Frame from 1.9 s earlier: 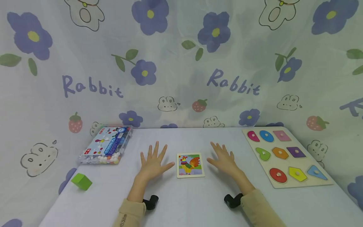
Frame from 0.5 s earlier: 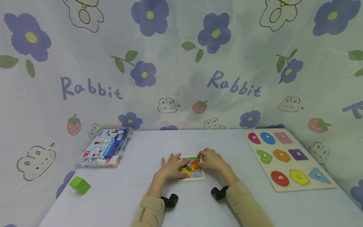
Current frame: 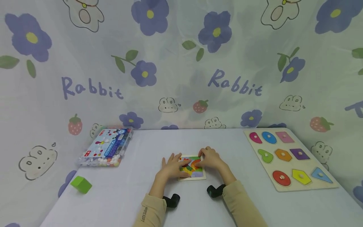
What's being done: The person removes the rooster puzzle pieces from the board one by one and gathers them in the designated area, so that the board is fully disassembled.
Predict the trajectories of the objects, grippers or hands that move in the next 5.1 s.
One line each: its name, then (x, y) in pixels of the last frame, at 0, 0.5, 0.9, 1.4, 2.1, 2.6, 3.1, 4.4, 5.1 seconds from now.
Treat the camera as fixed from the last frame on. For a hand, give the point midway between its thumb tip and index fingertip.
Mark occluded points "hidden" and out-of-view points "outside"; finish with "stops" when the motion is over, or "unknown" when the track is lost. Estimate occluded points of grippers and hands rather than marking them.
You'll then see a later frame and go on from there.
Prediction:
green and red jigsaw corner piece: (197, 160) (197, 160) (197, 160) (197, 160) (197, 159) (198, 159) (198, 158) (212, 153) (226, 152)
right hand: (194, 163) (193, 161) (194, 162) (195, 163) (195, 162) (195, 162) (194, 160) (210, 152) (226, 150)

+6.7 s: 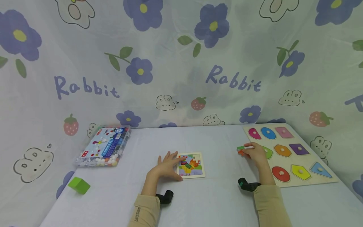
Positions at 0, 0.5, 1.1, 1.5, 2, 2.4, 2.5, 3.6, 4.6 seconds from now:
right hand: (243, 150) (247, 151) (247, 152) (239, 146) (227, 145) (218, 146) (217, 146) (197, 150) (190, 160)

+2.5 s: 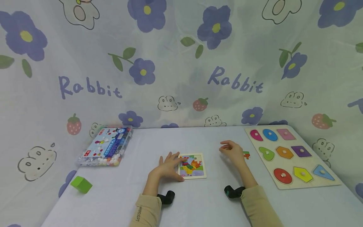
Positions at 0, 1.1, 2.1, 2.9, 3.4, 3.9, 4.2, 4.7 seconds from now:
light blue and green jigsaw piece: (191, 158) (191, 158) (191, 158) (191, 159) (194, 153) (206, 149) (212, 148) (221, 147)
right hand: (218, 147) (199, 151) (192, 161) (192, 160) (195, 153) (206, 148) (213, 147) (222, 145)

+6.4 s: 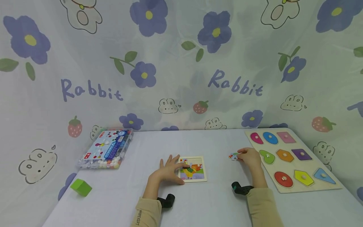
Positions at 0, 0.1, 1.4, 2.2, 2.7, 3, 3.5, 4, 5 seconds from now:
rooster head jigsaw piece: (184, 161) (184, 161) (184, 161) (184, 161) (184, 161) (184, 161) (184, 161) (185, 162) (192, 156)
right hand: (237, 156) (237, 156) (229, 149) (212, 149) (201, 151) (194, 154) (185, 163) (182, 167) (189, 157)

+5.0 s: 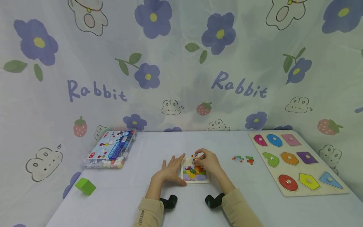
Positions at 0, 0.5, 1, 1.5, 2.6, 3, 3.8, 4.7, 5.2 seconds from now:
rooster head jigsaw piece: (195, 158) (212, 152) (221, 150) (228, 152) (227, 159) stops
right hand: (192, 158) (210, 153) (220, 150) (228, 152) (228, 159) (228, 155) (209, 158) (200, 172) (200, 170)

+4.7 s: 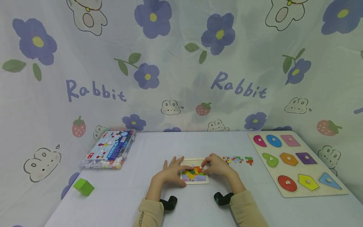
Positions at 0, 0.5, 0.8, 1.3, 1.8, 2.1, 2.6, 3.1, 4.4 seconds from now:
orange rooster tail jigsaw piece: (200, 170) (199, 169) (198, 169) (199, 169) (198, 169) (199, 169) (203, 161) (214, 159) (249, 164)
right hand: (199, 172) (200, 170) (200, 170) (200, 170) (200, 170) (200, 169) (204, 161) (215, 159) (252, 166)

